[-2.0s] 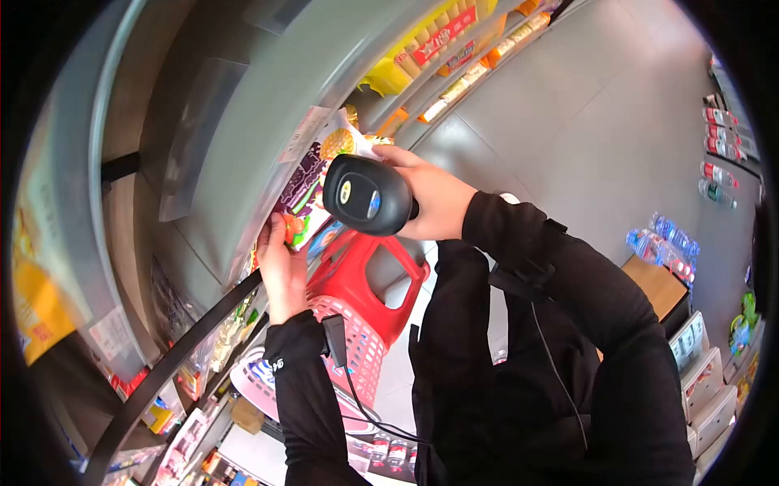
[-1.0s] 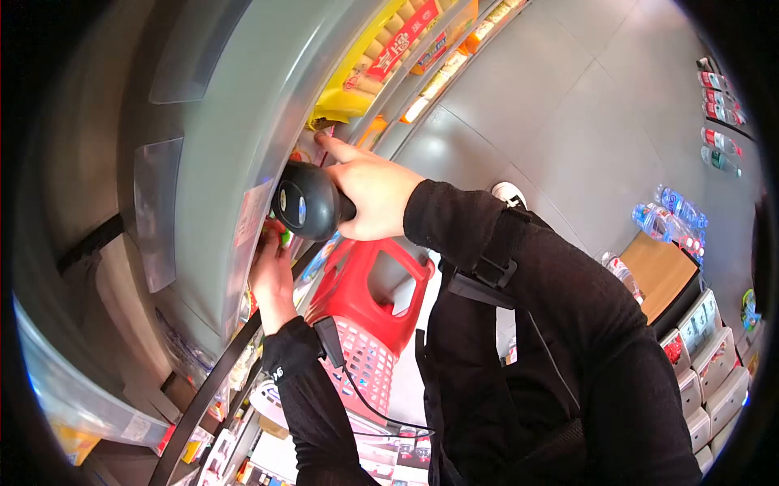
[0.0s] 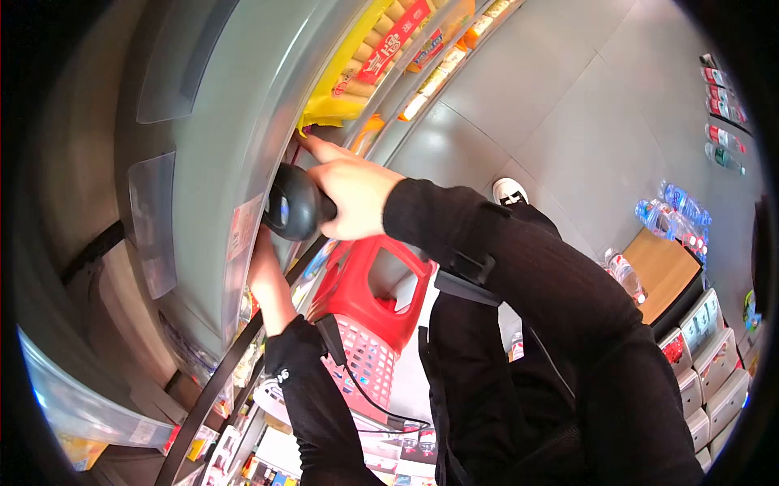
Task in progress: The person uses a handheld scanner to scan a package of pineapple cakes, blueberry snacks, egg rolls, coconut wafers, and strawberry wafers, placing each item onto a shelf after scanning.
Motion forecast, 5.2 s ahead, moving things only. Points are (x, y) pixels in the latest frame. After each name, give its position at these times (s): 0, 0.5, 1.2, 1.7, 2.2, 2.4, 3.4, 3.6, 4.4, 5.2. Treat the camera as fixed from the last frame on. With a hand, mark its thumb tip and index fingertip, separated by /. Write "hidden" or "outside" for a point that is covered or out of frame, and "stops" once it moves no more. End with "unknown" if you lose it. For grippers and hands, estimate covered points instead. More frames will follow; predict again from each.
black handheld barcode scanner: (293, 203) (433, 291) outside outside outside outside outside outside outside hidden
pink strawberry biscuit pack: hidden hidden (331, 400) (331, 400) (331, 400) (331, 400) (328, 401) (328, 408) outside outside
left hand: (266, 229)/(240, 218) (276, 197)/(248, 179) (477, 411)/(460, 384) (421, 452)/(407, 438) (371, 459)/(362, 450) (353, 438)/(349, 432) (327, 406)/(341, 399) (335, 420)/(342, 411) outside outside
right hand: (326, 223)/(311, 191) (456, 312)/(428, 266) outside/(448, 485) outside outside outside outside/(307, 485) outside outside unknown

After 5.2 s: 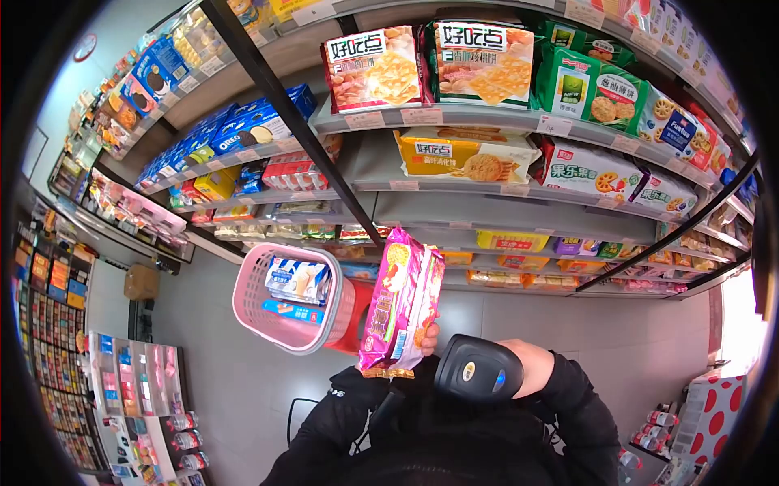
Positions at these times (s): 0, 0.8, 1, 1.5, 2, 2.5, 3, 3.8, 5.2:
black handheld barcode scanner: (478, 369) (517, 297) (498, 292) (458, 269) (450, 249) (449, 240) (453, 243) (464, 295) (557, 333)
pink strawberry biscuit pack: (402, 304) (435, 293) (436, 275) (427, 255) (436, 236) (434, 235) (432, 237) (439, 237) (439, 237)
left hand: (396, 312)/(435, 316) (424, 296)/(438, 294) (426, 287)/(434, 286) (419, 272)/(422, 271) (427, 243)/(431, 242) (412, 231)/(409, 233) (414, 236)/(413, 225) (423, 280)/(423, 275) (384, 302)/(387, 291)
right hand: (488, 392)/(474, 362) (496, 318)/(503, 301) (482, 309)/(488, 293) (452, 284)/(460, 268) (448, 265)/(456, 247) (447, 254)/(458, 236) (451, 258)/(459, 240) (468, 313)/(467, 295) (544, 358)/(548, 334)

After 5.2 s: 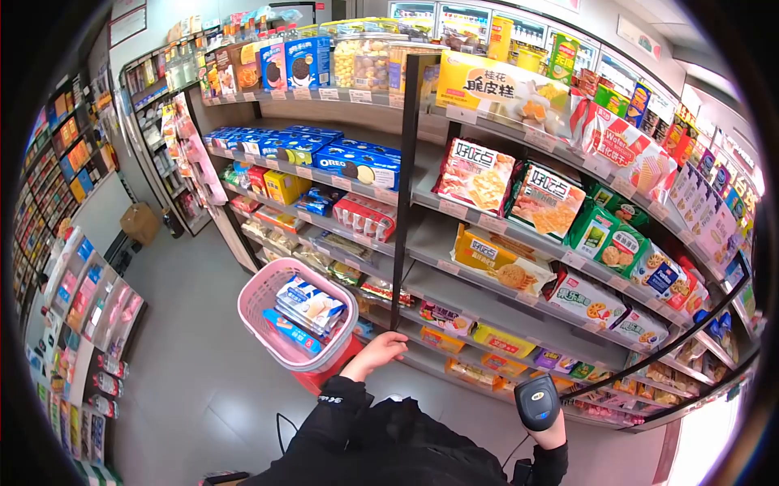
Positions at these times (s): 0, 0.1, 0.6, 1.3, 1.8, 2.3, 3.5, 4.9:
black handheld barcode scanner: (537, 401) (535, 405) (509, 410) (494, 403) (439, 377) (372, 374) (332, 310) (477, 382)
light blue wafer pack: (292, 332) (292, 332) (292, 332) (292, 332) (292, 332) (290, 326) (272, 276) (414, 349)
left hand: (405, 348)/(407, 342) (402, 349)/(404, 342) (372, 372)/(372, 367) (350, 372)/(351, 370) (306, 341)/(311, 340) (293, 333)/(296, 325) (258, 281)/(268, 273) (434, 341)/(451, 368)
right hand: (523, 417)/(529, 401) (521, 419)/(528, 403) (501, 424)/(507, 410) (482, 415)/(488, 405) (426, 390)/(435, 380) (356, 384)/(368, 373) (310, 324)/(324, 310) (463, 409)/(471, 383)

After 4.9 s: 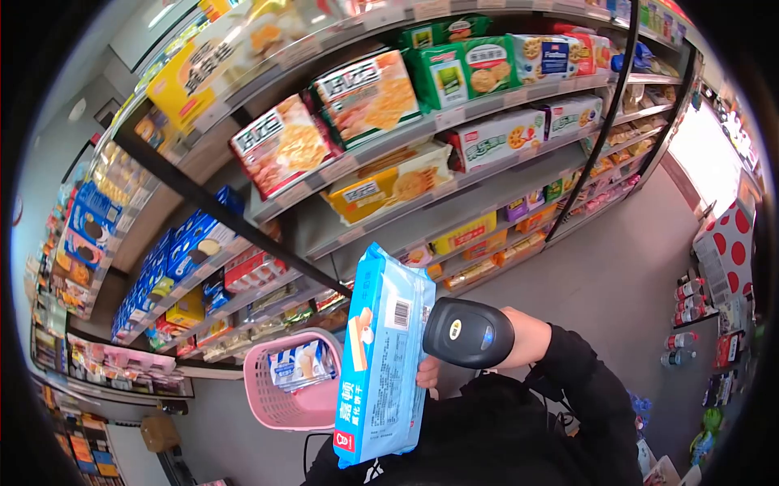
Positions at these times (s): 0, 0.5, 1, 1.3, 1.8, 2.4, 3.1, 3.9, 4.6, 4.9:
black handheld barcode scanner: (467, 333) (556, 297) (592, 281) (581, 268) (597, 209) (601, 179) (586, 161) (590, 158) (584, 156) (583, 155)
light blue wafer pack: (383, 355) (447, 334) (503, 287) (509, 250) (518, 219) (558, 172) (553, 167) (563, 166) stops
left hand: (394, 328)/(434, 334) (466, 316)/(499, 323) (483, 269)/(488, 269) (493, 232)/(496, 233) (517, 217)/(496, 203) (575, 177)/(562, 160) (559, 172)/(544, 157) (552, 158)/(542, 150) (549, 159)/(538, 155) (558, 161)/(550, 157)
right hand: (478, 369)/(462, 338) (561, 332)/(547, 298) (580, 307)/(575, 286) (572, 297)/(571, 267) (585, 220)/(581, 211) (593, 182)/(593, 183) (578, 163)/(579, 165) (582, 158)/(581, 159) (576, 151)/(573, 151) (575, 150)/(572, 150)

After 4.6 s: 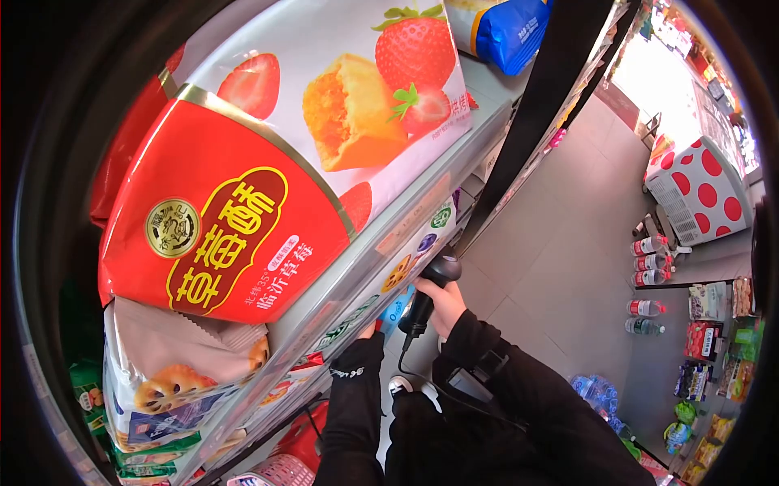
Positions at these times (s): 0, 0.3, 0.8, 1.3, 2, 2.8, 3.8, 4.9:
black handheld barcode scanner: (438, 277) (437, 277) (438, 274) (434, 272) (447, 271) (446, 343) outside (254, 485)
light blue wafer pack: (394, 311) (396, 311) (384, 323) (382, 318) (379, 310) stops
left hand: (375, 293)/(361, 277) (389, 299)/(378, 286) (341, 334)/(332, 325) (319, 329)/(314, 317) (348, 339)/(336, 325) (342, 426)/(336, 409) outside outside
right hand: (417, 280)/(417, 266) (415, 281)/(415, 265) (417, 279)/(418, 265) (411, 276)/(412, 260) (426, 286)/(430, 277) (435, 371)/(433, 347) outside outside/(259, 485)

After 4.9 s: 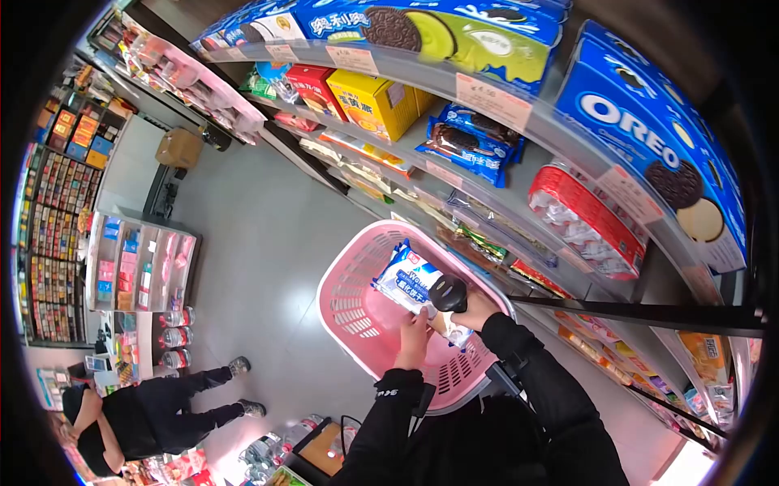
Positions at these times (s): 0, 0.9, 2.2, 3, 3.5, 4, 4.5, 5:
black handheld barcode scanner: (448, 295) (542, 480) outside (659, 477) (674, 432) (689, 399) (681, 396) (680, 396)
blue and white coconut wafer pack: (417, 288) (462, 392) (658, 464) (643, 441) (668, 405) (670, 375) (665, 364) (666, 367)
left hand: (423, 309)/(426, 309) (465, 394)/(487, 391) (662, 472)/(658, 476) (645, 447)/(644, 439) (663, 409)/(659, 402) (666, 358)/(662, 351) (663, 341)/(664, 325) (666, 350)/(666, 337)
right hand: (454, 317)/(454, 304) outside/(537, 472) outside (647, 483)/(655, 472) (664, 438)/(669, 430) (682, 400)/(683, 399) (689, 384)/(691, 375) (690, 385)/(691, 378)

